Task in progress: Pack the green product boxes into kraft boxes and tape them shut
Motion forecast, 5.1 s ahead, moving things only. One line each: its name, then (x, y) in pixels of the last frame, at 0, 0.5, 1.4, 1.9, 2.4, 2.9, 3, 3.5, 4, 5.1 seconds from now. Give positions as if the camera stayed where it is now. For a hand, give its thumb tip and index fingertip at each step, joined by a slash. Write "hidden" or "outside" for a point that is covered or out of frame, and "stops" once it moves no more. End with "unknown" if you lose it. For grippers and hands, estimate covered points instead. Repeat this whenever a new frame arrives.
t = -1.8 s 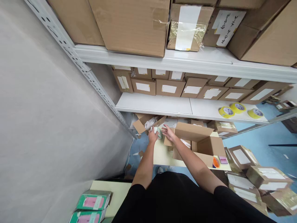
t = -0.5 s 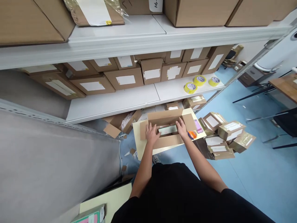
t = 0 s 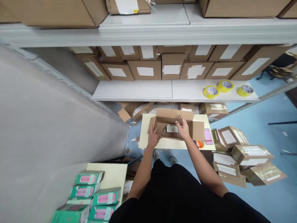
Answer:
kraft shipping box: (173, 127) (163, 137) outside outside outside outside outside (179, 149) (179, 132) (174, 130)
green product box: (172, 129) (164, 138) outside outside outside outside (146, 209) (180, 148) (180, 135) (176, 131)
small white packet: hidden hidden hidden hidden outside (139, 215) (143, 203) (171, 149) (173, 134) (171, 129)
left hand: (161, 137)/(162, 137) (158, 154)/(158, 155) outside outside outside outside outside (171, 167)/(171, 168) (167, 143)/(167, 145) (161, 147)/(162, 133)
right hand: (176, 121)/(179, 115) (170, 133)/(168, 123) outside outside outside outside outside/(138, 214) (188, 153)/(187, 141) (191, 137)/(193, 126) (201, 138)/(208, 131)

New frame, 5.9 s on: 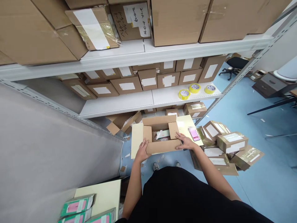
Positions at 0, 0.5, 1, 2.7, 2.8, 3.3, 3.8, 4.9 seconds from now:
orange and blue tape dispenser: (188, 141) (188, 141) (188, 141) (191, 131) (182, 128) (168, 130) (168, 132) (166, 132)
left hand: (150, 154)/(149, 140) (147, 137)/(140, 132) (150, 124)/(148, 116) (154, 135)/(151, 129) (154, 135)/(151, 129) (154, 134)/(152, 128) (165, 128)/(166, 129) (160, 127)/(159, 128)
right hand: (177, 148)/(175, 137) (177, 132)/(182, 126) (178, 132)/(181, 127) (189, 133)/(188, 132) (181, 131)/(180, 129) (167, 134)/(167, 132) (166, 136)/(166, 133) (165, 133)/(167, 133)

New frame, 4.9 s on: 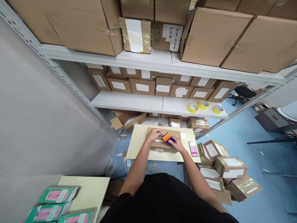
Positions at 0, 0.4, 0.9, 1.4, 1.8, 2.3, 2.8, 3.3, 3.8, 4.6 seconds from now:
orange and blue tape dispenser: (168, 139) (168, 136) (166, 136) (162, 136) (162, 136) (163, 136) (168, 136) (191, 140) (189, 141) (186, 142)
left hand: (165, 132)/(164, 134) (157, 128)/(158, 129) (142, 129)/(143, 131) (142, 132)/(141, 135) (147, 136)/(146, 138) (150, 145)/(151, 130) (149, 143)/(151, 132) (150, 142)/(151, 131) (151, 142)/(150, 131) (148, 132)/(146, 130)
right hand: (168, 140)/(169, 140) (169, 138)/(173, 140) (166, 137)/(169, 137) (160, 136)/(166, 136) (160, 136)/(165, 136) (160, 136)/(164, 135) (166, 135)/(170, 135) (190, 139)/(195, 141) (188, 141)/(192, 143) (186, 141)/(191, 144)

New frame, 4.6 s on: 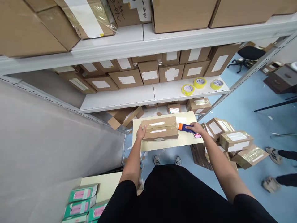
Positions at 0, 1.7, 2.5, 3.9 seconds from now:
kraft shipping box: (160, 128) (159, 129) (165, 128) (146, 129)
orange and blue tape dispenser: (186, 128) (155, 125) (197, 126) (143, 126)
left hand: (146, 126)/(144, 124) (148, 122)/(148, 121) (153, 122)/(152, 121) (134, 122)/(130, 119)
right hand: (185, 127)/(191, 129) (151, 124)/(158, 123) (196, 124)/(202, 125) (143, 125)/(149, 125)

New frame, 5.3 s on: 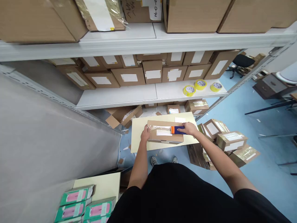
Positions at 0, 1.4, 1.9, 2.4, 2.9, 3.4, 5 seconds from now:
kraft shipping box: (165, 132) (150, 128) (148, 129) (162, 127) (164, 127) (163, 126) hidden
orange and blue tape dispenser: (178, 130) (151, 124) (144, 123) (157, 123) (163, 122) (189, 124) (185, 130)
left hand: (149, 127)/(147, 125) (142, 120)/(139, 118) (136, 120)/(137, 120) (147, 120)/(150, 122) stops
right hand: (177, 129)/(182, 129) (149, 123)/(155, 123) (141, 123)/(147, 121) (154, 123)/(160, 121) (160, 121)/(166, 120) (191, 123)/(196, 123) (188, 136)/(187, 134)

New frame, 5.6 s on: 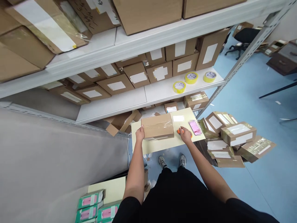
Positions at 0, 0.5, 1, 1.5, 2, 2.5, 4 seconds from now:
white shipping label: (179, 118) (179, 118) (179, 118) (179, 118) (179, 118) (179, 118) (185, 120)
left hand: (142, 125)/(145, 130) (147, 126)/(147, 126) (149, 140)/(141, 128) (152, 141)/(145, 136) (166, 136)/(160, 126) (164, 135)/(155, 128) (181, 119)/(179, 119)
right hand: (180, 129)/(180, 127) (167, 124)/(169, 125) unknown

